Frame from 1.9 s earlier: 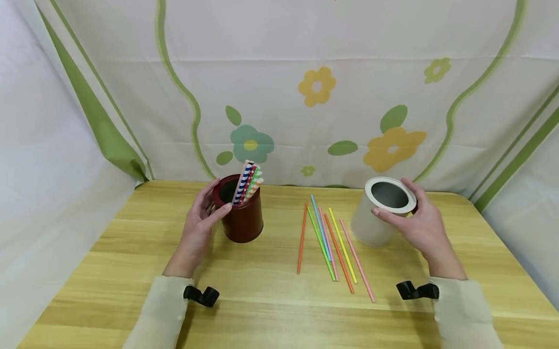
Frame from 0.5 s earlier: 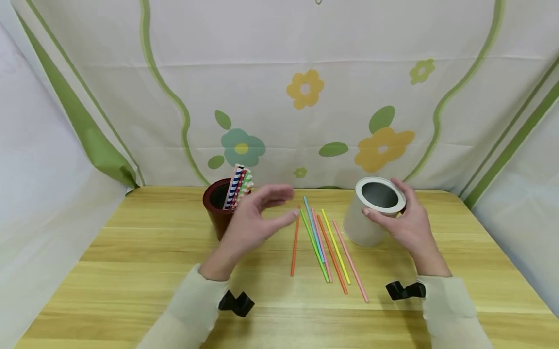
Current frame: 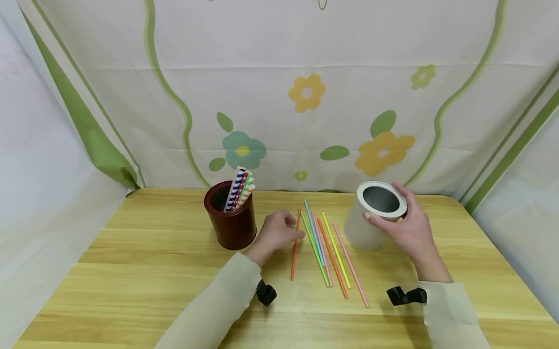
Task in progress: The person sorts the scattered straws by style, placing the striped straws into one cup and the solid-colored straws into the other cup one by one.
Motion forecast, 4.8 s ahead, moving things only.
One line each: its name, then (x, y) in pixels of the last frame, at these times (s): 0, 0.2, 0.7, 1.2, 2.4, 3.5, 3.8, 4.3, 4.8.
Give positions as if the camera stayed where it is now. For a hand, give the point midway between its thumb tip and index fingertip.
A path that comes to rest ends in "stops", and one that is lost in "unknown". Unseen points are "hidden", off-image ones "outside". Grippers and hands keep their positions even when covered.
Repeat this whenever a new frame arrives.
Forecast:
orange straw: (295, 244) (296, 244) (297, 244) (294, 239) (335, 178) (365, 199) (365, 199) (370, 200) (371, 203)
left hand: (300, 231) (298, 232) (299, 231) (300, 221) (327, 168) (356, 189) (358, 191) (360, 197) (365, 199)

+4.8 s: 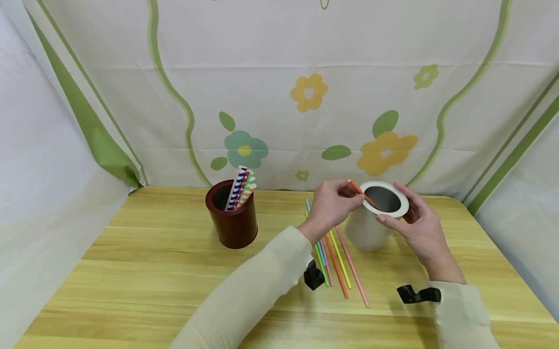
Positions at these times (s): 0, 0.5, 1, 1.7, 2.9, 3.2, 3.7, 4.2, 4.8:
green straw: (318, 250) (318, 250) (318, 250) (318, 250) (317, 249) (307, 249) (304, 248) stops
blue straw: (321, 245) (321, 245) (321, 245) (321, 245) (321, 245) (310, 231) stops
left hand: (366, 199) (366, 198) (360, 197) (319, 208) (313, 227) (310, 230) (307, 229) stops

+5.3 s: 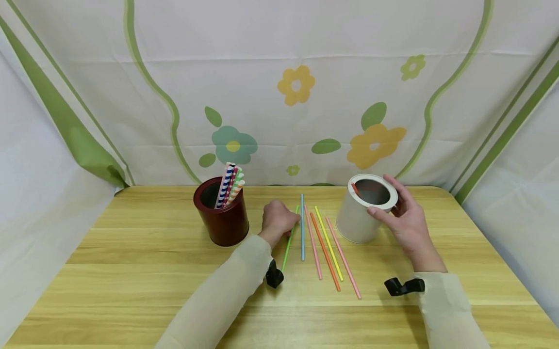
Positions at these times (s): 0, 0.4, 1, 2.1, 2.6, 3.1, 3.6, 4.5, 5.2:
green straw: (290, 240) (290, 236) (298, 215) (312, 189) (313, 185) (316, 168) (328, 170) (361, 196) (358, 195)
left hand: (294, 222) (295, 215) (300, 191) (302, 166) (302, 164) (301, 153) (314, 160) (351, 191) (357, 193)

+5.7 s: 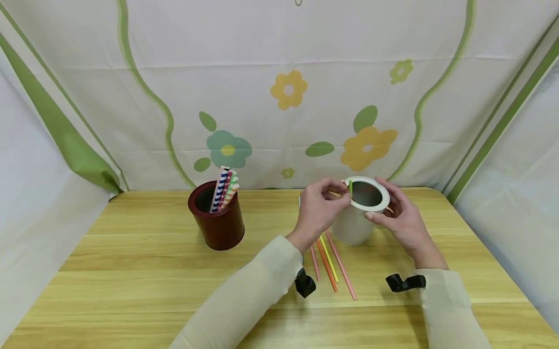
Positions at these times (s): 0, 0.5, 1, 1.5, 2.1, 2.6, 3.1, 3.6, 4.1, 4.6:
blue straw: (300, 200) (300, 200) (300, 200) (300, 200) (301, 229) (297, 229) (297, 231) (298, 232) (299, 231) (299, 223)
left hand: (351, 195) (343, 195) (320, 201) (303, 215) (302, 221) (302, 221) (302, 222) (300, 226) (301, 223) (298, 216)

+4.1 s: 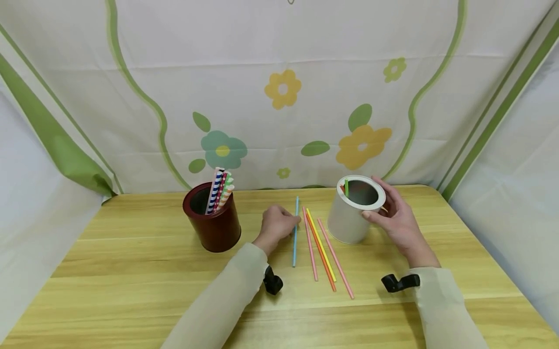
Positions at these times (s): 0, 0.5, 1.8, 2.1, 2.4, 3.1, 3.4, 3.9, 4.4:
blue straw: (296, 231) (295, 224) (301, 187) (302, 175) (302, 165) (316, 165) (325, 174) (340, 185) (340, 186)
left hand: (298, 223) (295, 216) (299, 187) (299, 174) (300, 165) (316, 165) (324, 174) (338, 184) (340, 185)

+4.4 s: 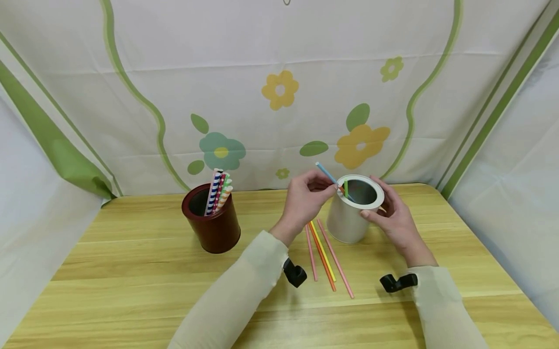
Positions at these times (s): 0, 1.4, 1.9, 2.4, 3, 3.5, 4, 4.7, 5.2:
left hand: (338, 185) (334, 188) (317, 195) (304, 214) (303, 223) (307, 226) (305, 228) (304, 228) (305, 222)

